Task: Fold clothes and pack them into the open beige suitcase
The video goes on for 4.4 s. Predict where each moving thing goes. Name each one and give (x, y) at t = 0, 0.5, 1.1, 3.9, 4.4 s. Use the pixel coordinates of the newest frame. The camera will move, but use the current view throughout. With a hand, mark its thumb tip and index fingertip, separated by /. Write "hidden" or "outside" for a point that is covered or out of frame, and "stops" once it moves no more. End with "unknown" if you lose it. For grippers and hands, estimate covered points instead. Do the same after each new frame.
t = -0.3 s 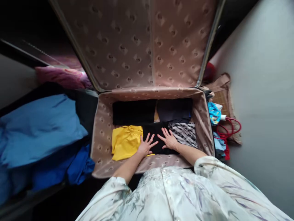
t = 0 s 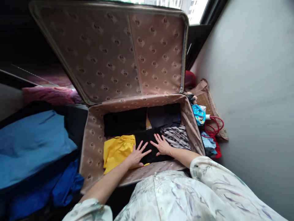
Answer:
light blue garment: (30, 150) (30, 150) (30, 150) (25, 157) (24, 159)
left hand: (142, 165)/(151, 150) (143, 161)/(149, 151) (119, 169)/(117, 160) outside outside
right hand: (158, 155)/(151, 142) (159, 152)/(158, 146) (168, 158)/(163, 151) (49, 144)/(66, 141) (40, 168)/(46, 143)

